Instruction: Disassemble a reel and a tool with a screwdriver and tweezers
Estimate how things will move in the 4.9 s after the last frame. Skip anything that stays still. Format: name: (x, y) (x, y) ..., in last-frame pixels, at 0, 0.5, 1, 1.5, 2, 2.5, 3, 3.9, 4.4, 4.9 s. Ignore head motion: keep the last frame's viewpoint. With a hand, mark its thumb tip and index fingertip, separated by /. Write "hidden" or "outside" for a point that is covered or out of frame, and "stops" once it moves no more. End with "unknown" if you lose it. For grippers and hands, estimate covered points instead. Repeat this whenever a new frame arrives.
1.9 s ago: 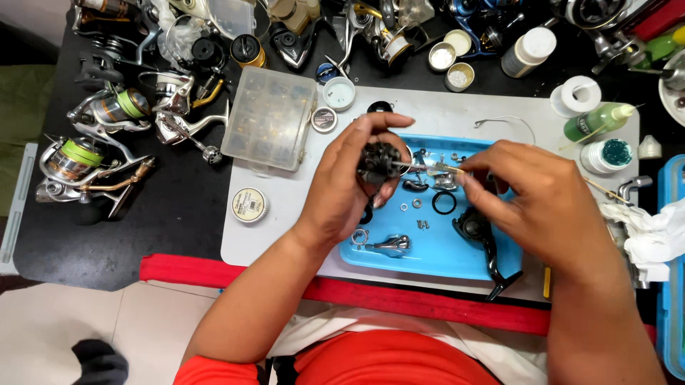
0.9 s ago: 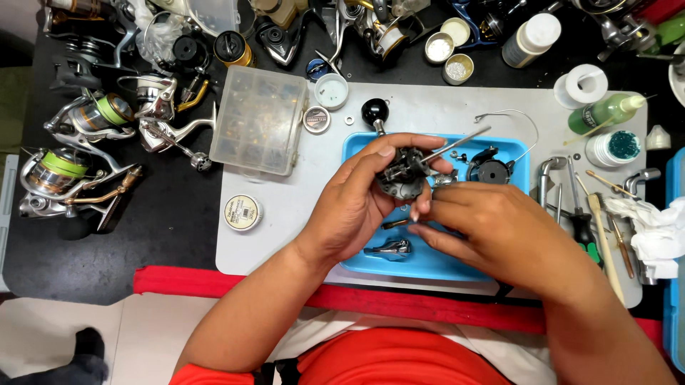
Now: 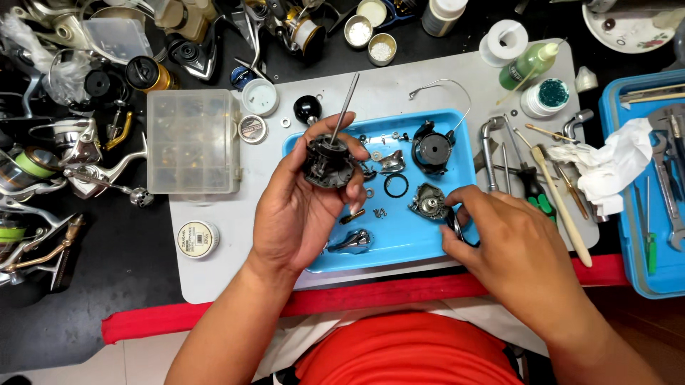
black reel body with long shaft: (327, 163) (348, 174) (373, 202) (390, 250) (389, 246) (390, 267) (379, 238) (372, 232) (355, 217) (361, 221)
green and black screwdriver: (533, 190) (546, 193) (558, 195) (487, 326) (493, 334) (466, 318) (460, 296) (457, 296) (457, 303) (459, 302)
left hand: (303, 142)/(346, 118) (317, 157)/(365, 138) (341, 177)/(377, 172) (358, 228)/(381, 229) (359, 226)/(381, 226) (363, 240)/(386, 239) (353, 220)/(372, 220) (345, 217)/(363, 214) (322, 204)/(347, 197) (332, 205)/(354, 200)
right hand: (445, 232)/(454, 205) (499, 203)/(506, 184) (558, 204)/(570, 185) (489, 342)/(483, 312) (496, 354)/(487, 320) (476, 306)/(448, 329) (450, 311)/(460, 294) (443, 310)/(465, 293) (447, 316)/(461, 298) (446, 312)/(457, 296)

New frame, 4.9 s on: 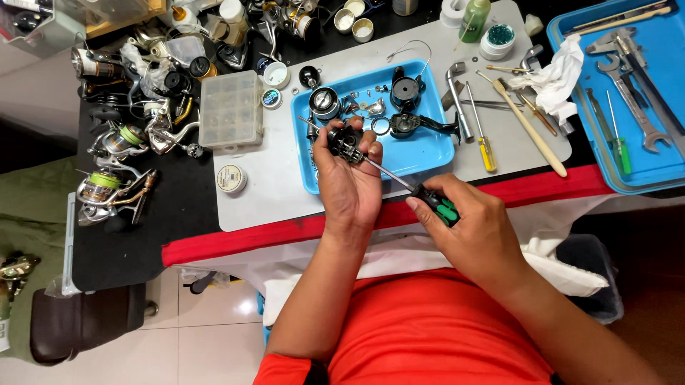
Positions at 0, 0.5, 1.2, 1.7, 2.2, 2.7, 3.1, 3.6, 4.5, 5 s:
black reel body with long shaft: (346, 143) (353, 142) (346, 142) (347, 145) (353, 144) (349, 144) (351, 146) (296, 143) (290, 149) (323, 143)
green and black screwdriver: (426, 197) (431, 197) (424, 186) (431, 195) (402, 159) (398, 154) (397, 154) (407, 128) (390, 138) (385, 157)
left hand: (321, 129)/(338, 126) (330, 126)/(345, 125) (323, 129)/(339, 127) (324, 133)/(342, 130) (326, 131)/(346, 128) (322, 134)/(344, 130) (323, 135)/(344, 131) (268, 137)/(287, 128) (262, 147)/(281, 137) (296, 137)/(317, 129)
right hand: (413, 201)/(423, 190) (415, 189)/(422, 204) (415, 197)/(432, 182) (425, 201)/(435, 188) (375, 159)/(380, 148) (369, 167)/(371, 156) (372, 163)/(377, 155) (387, 145)/(392, 139) (373, 158)/(372, 145) (344, 161)/(345, 149)

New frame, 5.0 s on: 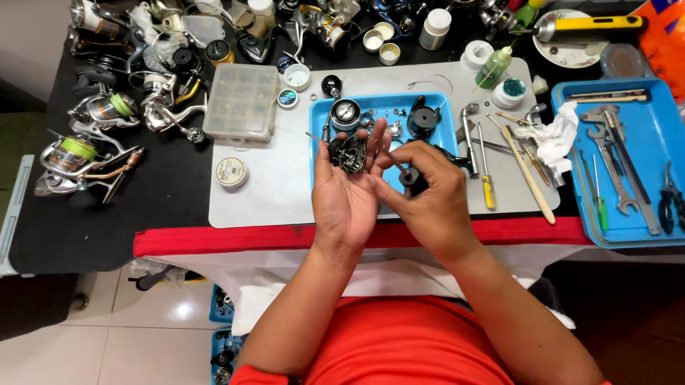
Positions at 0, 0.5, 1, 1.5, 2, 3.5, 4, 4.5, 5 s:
black reel body with long shaft: (348, 153) (361, 155) (364, 159) (364, 161) (310, 152) (384, 165) (378, 166) (374, 166) (380, 169)
green and black screwdriver: (410, 179) (407, 179) (413, 194) (413, 208) (414, 171) (500, 185) stops
metal tweezers: (496, 147) (496, 147) (496, 147) (496, 147) (496, 147) hidden hidden (449, 156) (432, 171)
left hand: (321, 142)/(345, 138) (331, 144)/(357, 140) (335, 148)/(362, 145) (331, 147)/(360, 144) (280, 147)/(305, 138) (356, 143)/(384, 142) (352, 144)/(378, 147) (352, 148)/(372, 148) (355, 150)/(378, 148)
right hand: (374, 175)/(379, 164) (372, 174)/(380, 166) (377, 182)/(384, 182) (382, 192)/(389, 192) (405, 178)/(409, 174) (488, 149)/(489, 140) (496, 126)/(499, 120) (449, 157)/(463, 148) (424, 169)/(431, 164)

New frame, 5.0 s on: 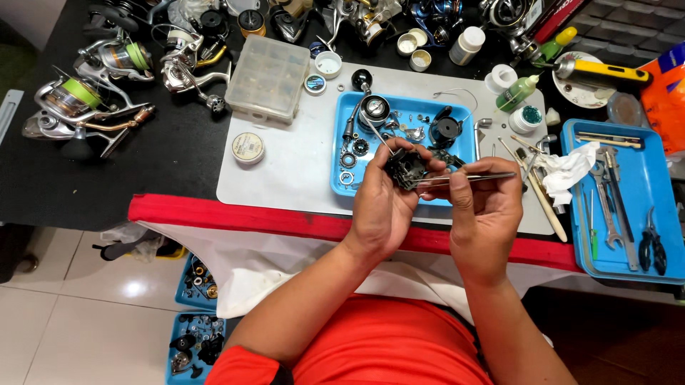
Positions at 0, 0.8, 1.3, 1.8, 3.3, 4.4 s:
metal tweezers: (467, 178) (459, 196) (471, 207) (452, 212) (463, 187) (461, 184)
right hand: (458, 175)/(464, 171) (441, 179)/(441, 187) (456, 193)/(457, 199) (440, 198)/(445, 209) (453, 175)/(455, 183) (453, 170)/(453, 181)

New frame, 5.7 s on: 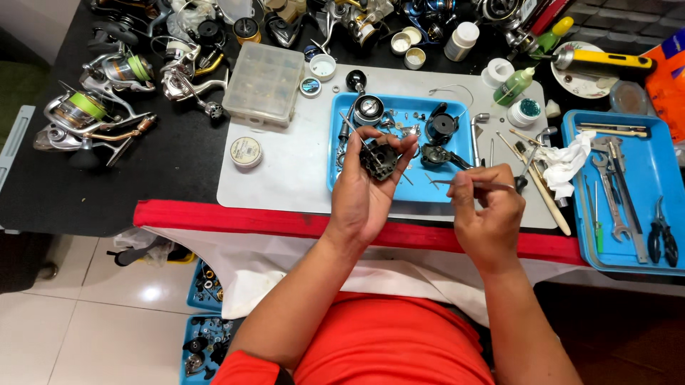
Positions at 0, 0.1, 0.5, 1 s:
black reel body with long shaft: (378, 160) (378, 160) (372, 159) (391, 172)
metal tweezers: (473, 184) (466, 177) (448, 170) (503, 146)
left hand: (353, 134)/(376, 134) (354, 135)/(377, 136) (349, 135)/(374, 138) (376, 142)/(403, 152)
right hand: (462, 171)/(465, 182) (453, 167)/(457, 177) (423, 165)/(431, 172) (491, 133)/(474, 149)

